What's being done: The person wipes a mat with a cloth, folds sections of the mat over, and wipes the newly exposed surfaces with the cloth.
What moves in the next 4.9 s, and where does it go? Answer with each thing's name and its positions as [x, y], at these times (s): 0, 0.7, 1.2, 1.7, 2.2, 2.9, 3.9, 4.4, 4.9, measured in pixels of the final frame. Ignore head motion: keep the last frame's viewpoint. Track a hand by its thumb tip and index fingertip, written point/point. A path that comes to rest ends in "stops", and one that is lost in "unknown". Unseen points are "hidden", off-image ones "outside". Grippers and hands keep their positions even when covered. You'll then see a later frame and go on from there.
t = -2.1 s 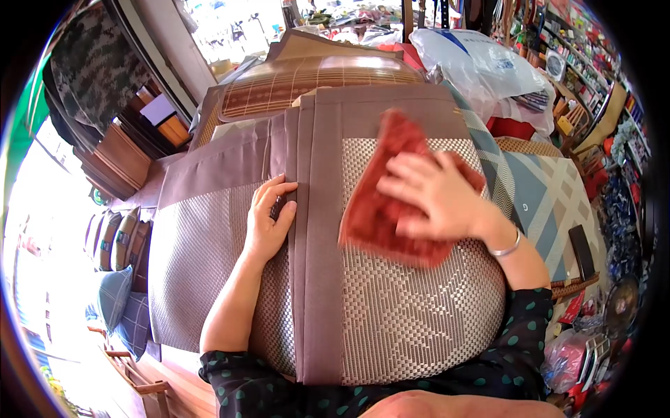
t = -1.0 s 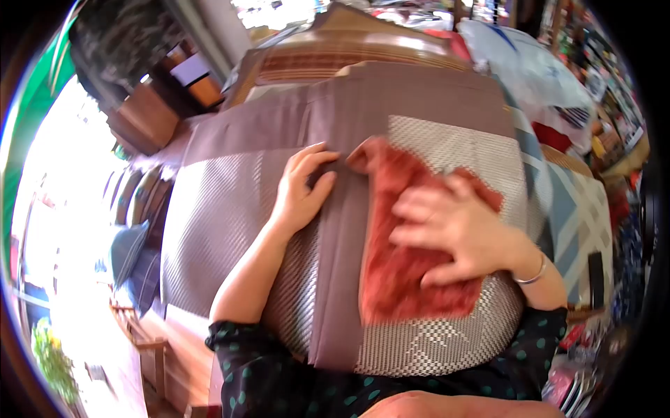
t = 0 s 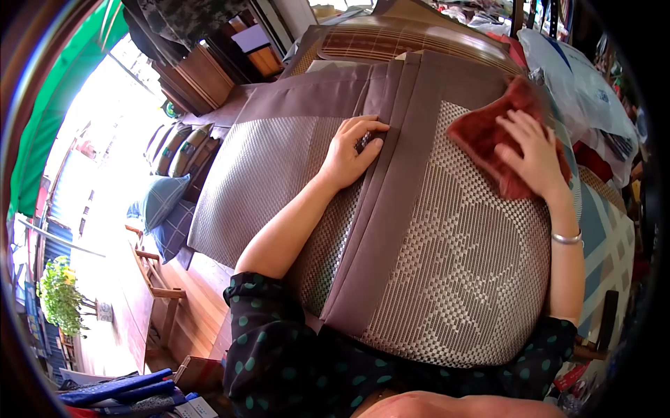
red plush cloth: [511, 141] [451, 198] [461, 203] [486, 150] [446, 245] [449, 139] [411, 199] [515, 104] [437, 171]
left hand: [378, 142]/[382, 127] [375, 138]/[380, 124] [374, 139]/[379, 126] [376, 139]/[379, 125] [373, 141]/[377, 126] [372, 146]/[377, 129] [366, 151]/[371, 132] stops
right hand: [504, 144]/[509, 116] [458, 228]/[445, 174] [452, 239]/[444, 184] [471, 163]/[475, 127] [429, 287]/[419, 232] [435, 162]/[433, 120] [398, 242]/[379, 197] [497, 110]/[508, 90] [427, 196]/[412, 151]

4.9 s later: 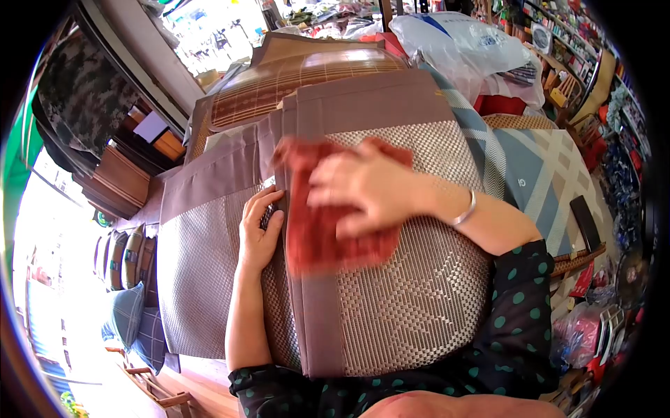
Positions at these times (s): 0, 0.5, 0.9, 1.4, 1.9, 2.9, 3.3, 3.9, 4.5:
red plush cloth: [342, 205] [371, 146] [359, 168] [373, 202] [426, 123] [422, 121] [373, 235] [376, 208] [420, 118]
right hand: [343, 231]/[313, 198] [365, 174]/[354, 137] [355, 191]/[338, 156] [375, 240]/[350, 197] [415, 138]/[416, 108] [411, 138]/[412, 108] [383, 271]/[351, 236] [386, 250]/[359, 211] [411, 137]/[414, 108]

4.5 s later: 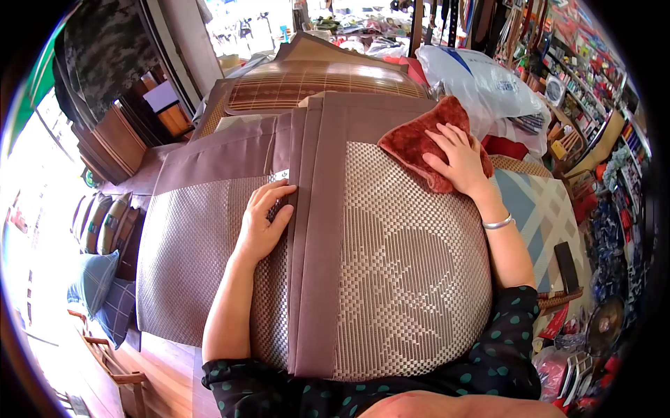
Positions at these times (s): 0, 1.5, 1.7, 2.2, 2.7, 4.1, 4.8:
red plush cloth: [435, 144] [424, 156] [432, 153] [391, 208] [401, 198] [428, 153] [408, 172]
right hand: [425, 160]/[431, 134] [417, 173]/[416, 144] [422, 171]/[425, 143] [391, 242]/[374, 204] [399, 234]/[387, 193] [419, 171]/[420, 143] [404, 194]/[400, 162]

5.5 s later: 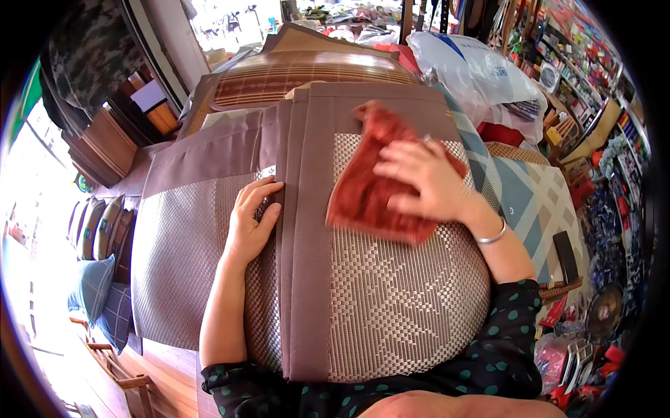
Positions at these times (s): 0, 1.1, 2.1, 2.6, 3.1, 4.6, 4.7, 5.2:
red plush cloth: [392, 178] [410, 157] [364, 264] [406, 164] [403, 152] [366, 136] [395, 107] [325, 240]
right hand: [393, 208]/[382, 171] [404, 186]/[401, 151] [382, 299]/[350, 265] [399, 195]/[394, 159] [399, 177]/[396, 144] [364, 156]/[358, 128] [381, 119]/[388, 98] [332, 272]/[300, 234]

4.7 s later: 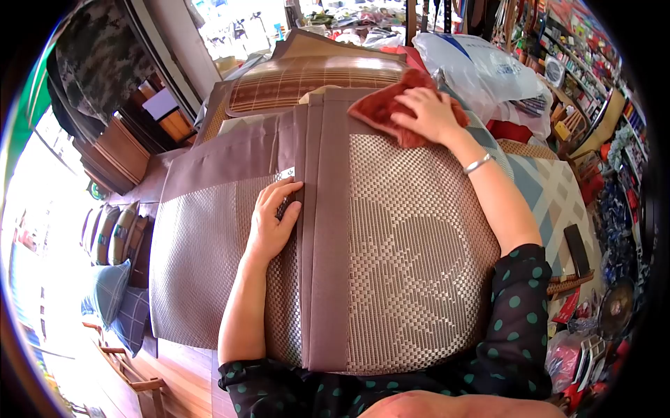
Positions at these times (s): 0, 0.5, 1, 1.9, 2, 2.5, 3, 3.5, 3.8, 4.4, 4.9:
red plush cloth: [406, 109] [345, 236] [421, 110] [393, 136] [350, 207] [422, 109] [355, 204] [400, 136] [352, 241] [376, 169] [409, 122]
right hand: [394, 120]/[399, 100] [353, 266]/[322, 230] [402, 122]/[411, 101] [374, 179]/[369, 143] [359, 247]/[334, 205] [407, 120]/[418, 98] [358, 226]/[347, 191] [390, 158]/[393, 128] [360, 277]/[329, 234] [378, 202]/[363, 158] [394, 141]/[400, 112]

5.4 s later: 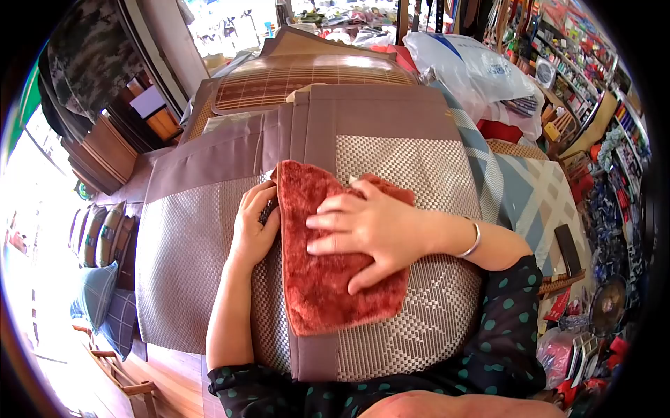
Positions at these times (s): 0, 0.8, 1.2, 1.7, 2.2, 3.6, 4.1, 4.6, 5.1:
red plush cloth: [343, 246] [341, 256] [404, 117] [346, 197] [370, 154] [415, 117] [381, 276] [437, 159] [432, 222]
right hand: [350, 282]/[315, 238] [350, 287]/[315, 245] [389, 135]/[397, 107] [350, 224]/[330, 179] [366, 184]/[361, 143] [402, 130]/[409, 104] [396, 319]/[362, 276] [429, 184]/[433, 147] [438, 259]/[432, 208]

